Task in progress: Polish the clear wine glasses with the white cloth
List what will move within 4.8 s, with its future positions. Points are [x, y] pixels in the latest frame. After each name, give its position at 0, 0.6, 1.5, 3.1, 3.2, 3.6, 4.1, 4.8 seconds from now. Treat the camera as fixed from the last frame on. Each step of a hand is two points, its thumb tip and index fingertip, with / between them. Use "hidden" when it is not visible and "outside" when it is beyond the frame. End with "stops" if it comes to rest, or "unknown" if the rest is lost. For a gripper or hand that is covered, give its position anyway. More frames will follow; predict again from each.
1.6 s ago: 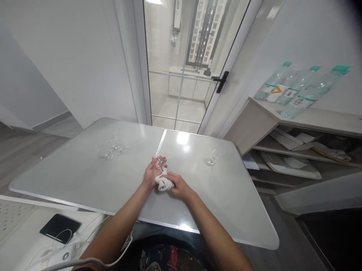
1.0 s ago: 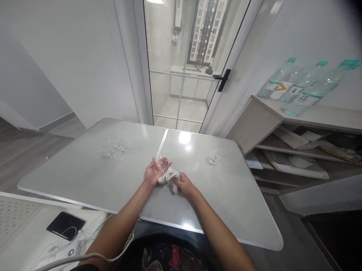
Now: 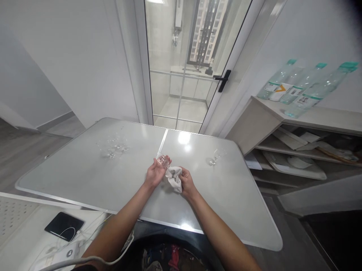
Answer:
white cloth: [174, 178] [170, 180] [166, 189] [179, 179] [179, 179] [180, 181] [170, 189] [167, 189]
clear wine glass: [164, 163] [163, 163] [164, 165] [161, 160] [161, 160] [154, 159] [155, 162] [165, 163]
left hand: [155, 158]/[162, 154] [155, 157]/[162, 155] [156, 158]/[163, 154] [151, 162]/[156, 153] [150, 161]/[156, 153] [144, 157]/[147, 151] [153, 161]/[152, 150] [169, 167]/[166, 153]
right hand: [176, 173]/[173, 174] [171, 176]/[171, 173] [166, 184]/[168, 181] [177, 169]/[175, 173] unknown

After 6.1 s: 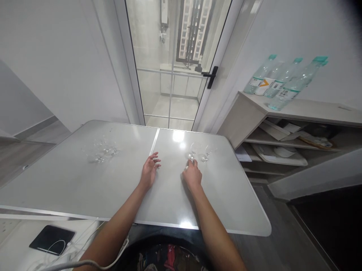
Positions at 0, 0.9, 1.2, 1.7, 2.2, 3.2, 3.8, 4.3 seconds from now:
white cloth: [185, 173] [185, 173] [165, 171] [167, 172] [168, 170] [162, 174] [159, 192] [159, 186]
clear wine glass: [110, 148] [110, 148] [110, 148] hidden hidden [151, 181] [154, 194] [154, 186]
right hand: [189, 172]/[189, 162] [189, 170]/[188, 161] [173, 168]/[171, 164] [175, 164]/[173, 165] [174, 167]/[175, 160] [164, 184]/[162, 171] [164, 204]/[156, 173] [165, 190]/[158, 169]

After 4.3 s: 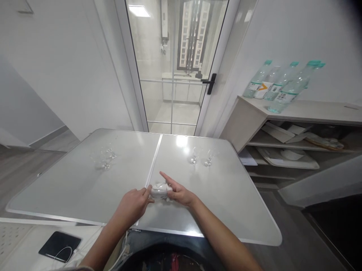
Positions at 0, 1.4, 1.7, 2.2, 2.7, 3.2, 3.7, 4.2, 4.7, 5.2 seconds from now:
white cloth: [162, 191] [161, 191] [163, 185] [163, 186] [165, 186] [164, 199] [168, 198] [171, 197] [173, 200] [170, 195]
clear wine glass: [157, 191] [155, 188] [155, 183] [156, 186] [157, 187] [158, 199] [162, 198] [161, 194] [164, 194] [162, 196]
left hand: [148, 199]/[152, 189] [146, 177]/[141, 182] [144, 178]/[140, 184] [147, 178]/[142, 184] [148, 178]/[144, 186] [154, 184]/[147, 192] [155, 188]/[148, 194] [151, 187]/[146, 194] [147, 190]/[146, 195] [156, 189]/[149, 196]
right hand: [168, 195]/[161, 174] [163, 198]/[158, 179] [163, 186]/[163, 171] [162, 194]/[159, 180] [164, 196]/[159, 183] [163, 212]/[156, 206] [166, 210]/[161, 202] [172, 196]/[168, 190] [174, 188]/[173, 185] [169, 207]/[162, 202]

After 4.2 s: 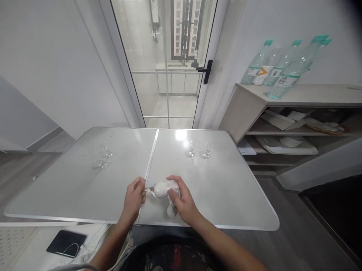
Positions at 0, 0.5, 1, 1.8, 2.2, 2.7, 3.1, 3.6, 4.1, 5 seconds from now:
white cloth: [169, 193] [171, 195] [168, 190] [173, 183] [185, 175] [180, 179] [179, 177] [181, 179] [171, 178] [168, 183]
clear wine glass: [158, 190] [161, 190] [159, 193] [165, 187] [167, 188] [162, 175] [161, 172] [162, 171] [169, 180] [166, 184]
left hand: [149, 183]/[144, 190] [145, 187]/[144, 192] [154, 185]/[147, 192] [163, 195]/[161, 201] [164, 190]/[164, 201] [158, 182]/[162, 191] [158, 180]/[161, 189] [157, 181]/[163, 189] [168, 189]/[168, 199] [163, 192]/[161, 202]
right hand: [170, 191]/[166, 185] [172, 183]/[171, 180] [167, 202]/[160, 198] [175, 186]/[170, 177] [188, 172]/[190, 164] [189, 166]/[185, 169] [187, 165]/[184, 170] [191, 165]/[191, 174] [177, 181]/[168, 169] [171, 188]/[160, 176]

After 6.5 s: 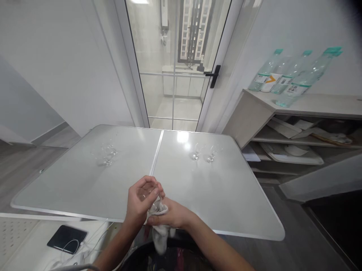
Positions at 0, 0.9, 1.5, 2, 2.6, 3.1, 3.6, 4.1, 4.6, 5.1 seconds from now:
white cloth: hidden [165, 220] [157, 217] [164, 227] [180, 201] [172, 204] [205, 188] [219, 191] [218, 190] [220, 193]
clear wine glass: [148, 196] [144, 193] [143, 192] [149, 194] [138, 189] [169, 195] [202, 175] [218, 168] stops
left hand: [160, 190]/[157, 186] [135, 177]/[138, 176] [140, 178]/[139, 180] [145, 179]/[146, 179] [144, 180]/[137, 176] [179, 200]/[176, 187] [155, 181]/[154, 180] [142, 182]/[142, 183] stops

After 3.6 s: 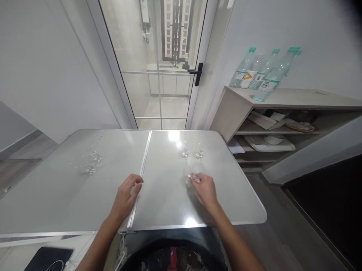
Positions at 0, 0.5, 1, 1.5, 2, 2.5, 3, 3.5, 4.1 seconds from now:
white cloth: [196, 185] [210, 185] [208, 185] [211, 187] [215, 202] [220, 204] [222, 214] [225, 213] [226, 220]
clear wine glass: [192, 172] [207, 164] stops
clear wine glass: [85, 166] [85, 166] [85, 166] [85, 166] [85, 166] [85, 166] [79, 170] [70, 174] [145, 195]
left hand: [143, 185]/[143, 184] [132, 187]/[131, 188] [132, 187]/[131, 188] [132, 187]/[131, 188] [99, 185]/[79, 187] [100, 172]/[72, 173] [97, 165]/[78, 167] [86, 166]/[73, 166] [147, 197]/[145, 182]
right hand: [192, 179]/[192, 178] [204, 169]/[206, 167] [203, 169]/[205, 168] [207, 175]/[210, 172] [216, 196]/[215, 193] [221, 194]/[226, 187] [231, 200]/[227, 199] [227, 210]/[223, 202] [228, 209]/[221, 204]

